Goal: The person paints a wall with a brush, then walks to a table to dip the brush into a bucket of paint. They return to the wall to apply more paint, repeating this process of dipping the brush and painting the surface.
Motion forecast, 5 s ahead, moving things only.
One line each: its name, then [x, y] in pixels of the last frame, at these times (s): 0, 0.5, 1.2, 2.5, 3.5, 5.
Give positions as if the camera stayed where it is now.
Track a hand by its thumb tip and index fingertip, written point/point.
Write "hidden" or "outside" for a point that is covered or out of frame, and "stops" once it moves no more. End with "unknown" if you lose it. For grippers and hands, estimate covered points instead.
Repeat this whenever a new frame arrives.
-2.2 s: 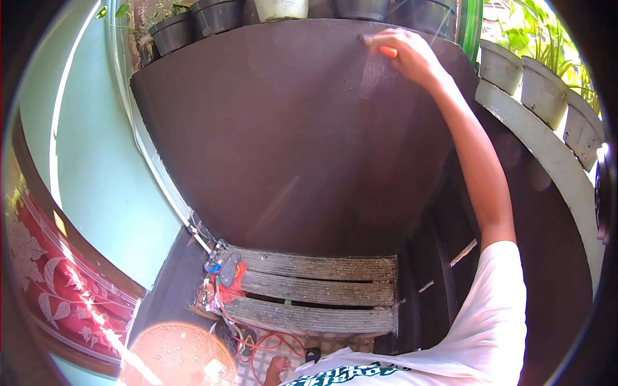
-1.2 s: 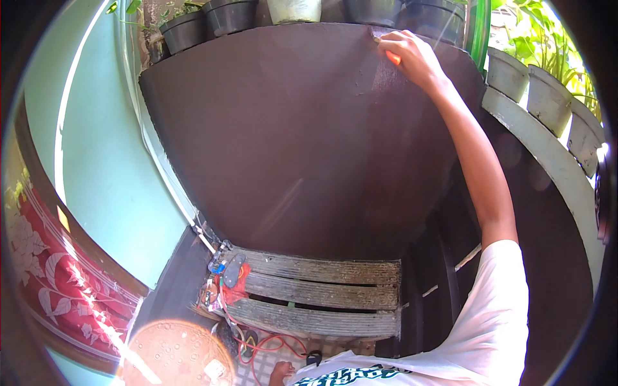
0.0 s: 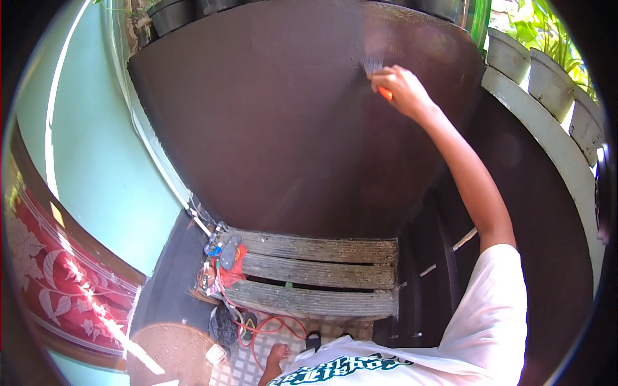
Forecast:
paintbrush with orange handle: [378, 80] [371, 116] [387, 100] [397, 151] [349, 265] outside
left hand: [288, 347]/[290, 350] [287, 351]/[289, 353] [286, 353]/[287, 354] [280, 358]/[282, 360] [280, 385]/outside outside
right hand: [386, 90]/[381, 87] [378, 127]/[371, 124] [392, 113]/[384, 107] [404, 155]/[397, 153] [347, 267]/[347, 268] outside

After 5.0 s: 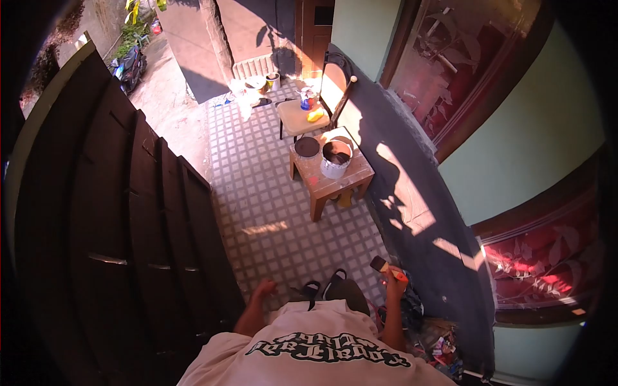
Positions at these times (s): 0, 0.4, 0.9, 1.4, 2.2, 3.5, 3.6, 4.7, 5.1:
paintbrush with orange handle: [388, 269] [393, 213] [385, 169] [358, 145] [339, 154] [348, 151] [347, 153] [349, 156] [294, 155]
left hand: [277, 285]/[277, 288] [293, 278]/[293, 283] [310, 256]/[311, 259] [303, 243]/[304, 247] [320, 263]/[322, 265] [318, 254]/[320, 257] [317, 255]/[319, 257] [323, 254]/[325, 256] [317, 285]/[318, 285]
right hand: [388, 270]/[390, 267] [395, 212]/[394, 211] [389, 163]/[386, 165] [358, 139]/[360, 143] [335, 152]/[337, 154] [347, 148]/[347, 155] [345, 151]/[349, 156] [364, 156]/[360, 159] [305, 149]/[302, 154]

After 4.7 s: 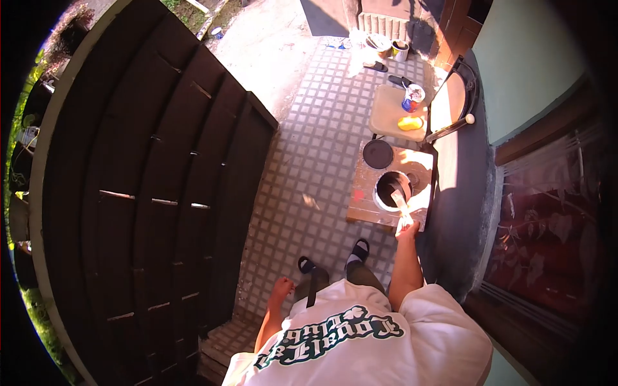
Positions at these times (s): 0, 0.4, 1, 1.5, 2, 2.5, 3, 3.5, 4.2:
paintbrush with orange handle: [402, 206] [308, 193] [163, 297] [163, 334] [164, 357] outside hidden hidden hidden
left hand: [292, 282]/[293, 284] [271, 297]/[274, 297] [264, 339]/[269, 338] [279, 346]/[283, 342] [265, 337]/[266, 334] [267, 347]/[271, 346] [270, 375]/[270, 372] [264, 359]/[266, 357] [262, 369]/[263, 366]
right hand: [417, 217]/[409, 218] [323, 194]/[316, 197] [166, 292]/[165, 292] [161, 327]/[162, 328] [158, 350]/[160, 352] outside unknown

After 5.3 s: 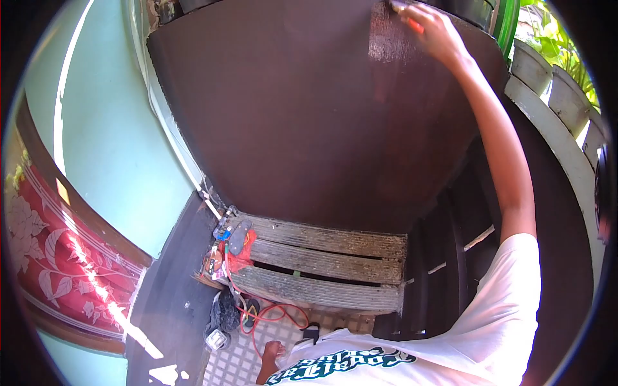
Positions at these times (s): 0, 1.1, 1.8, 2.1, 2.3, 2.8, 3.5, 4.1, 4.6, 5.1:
paintbrush with orange handle: [406, 14] [392, 11] [383, 4] [363, 52] [362, 42] [356, 76] [356, 45] [368, 139] [376, 105] [393, 91]
right hand: [410, 24]/[404, 14] [398, 14]/[391, 6] [392, 18]/[387, 10] [368, 54]/[365, 49] [368, 41]/[363, 38] [361, 73]/[357, 70] [362, 42]/[358, 40] [376, 136]/[371, 134] [381, 118]/[374, 110] [396, 100]/[389, 89]

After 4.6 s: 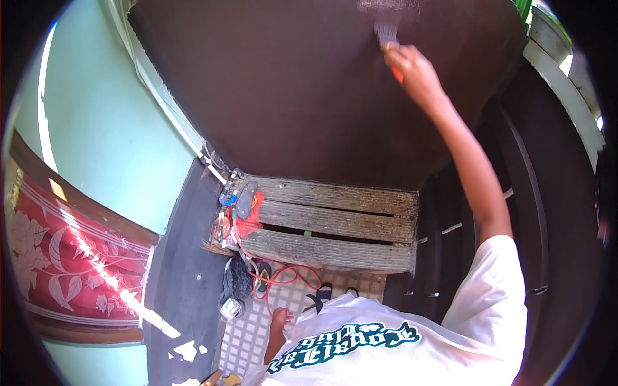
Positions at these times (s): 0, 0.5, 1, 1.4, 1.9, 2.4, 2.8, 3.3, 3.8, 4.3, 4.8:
paintbrush with orange handle: [391, 52] [411, 37] [392, 111] [413, 68] [405, 95] [385, 139] [409, 93] [382, 149] [388, 140] [396, 134] [383, 157]
left hand: [288, 311]/[290, 312] [291, 316]/[292, 316] [291, 311]/[293, 311] [292, 312]/[294, 312] [290, 314]/[291, 314] [290, 313]/[292, 314] [291, 318]/[293, 319] [288, 321]/[290, 323] [290, 321]/[292, 323] [290, 327]/[293, 329] [286, 329]/[287, 330]
right hand: [397, 66]/[389, 57] [415, 47]/[407, 35] [399, 114]/[392, 108] [416, 81]/[410, 70] [409, 101]/[404, 93] [391, 147]/[384, 141] [407, 103]/[404, 94] [384, 152]/[381, 147] [389, 149]/[385, 142] [398, 140]/[392, 133] [388, 161]/[380, 155]

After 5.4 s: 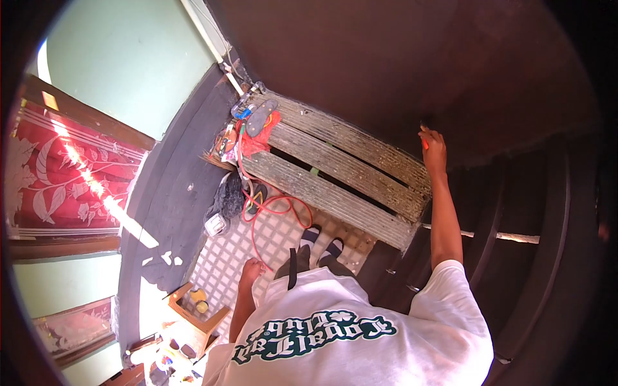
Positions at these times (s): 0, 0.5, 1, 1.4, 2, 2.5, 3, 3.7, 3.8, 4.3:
paintbrush with orange handle: [424, 133] [474, 87] [440, 87] [423, 99] [444, 68] [431, 94] [404, 118] [405, 117] [403, 120] [420, 98]
right hand: [429, 142]/[423, 130] [464, 98]/[465, 88] [444, 97]/[435, 85] [423, 114]/[416, 107] [442, 88]/[433, 79] [435, 105]/[427, 96] [411, 126]/[404, 118] [410, 130]/[403, 122] [408, 130]/[401, 123] [416, 115]/[410, 109]

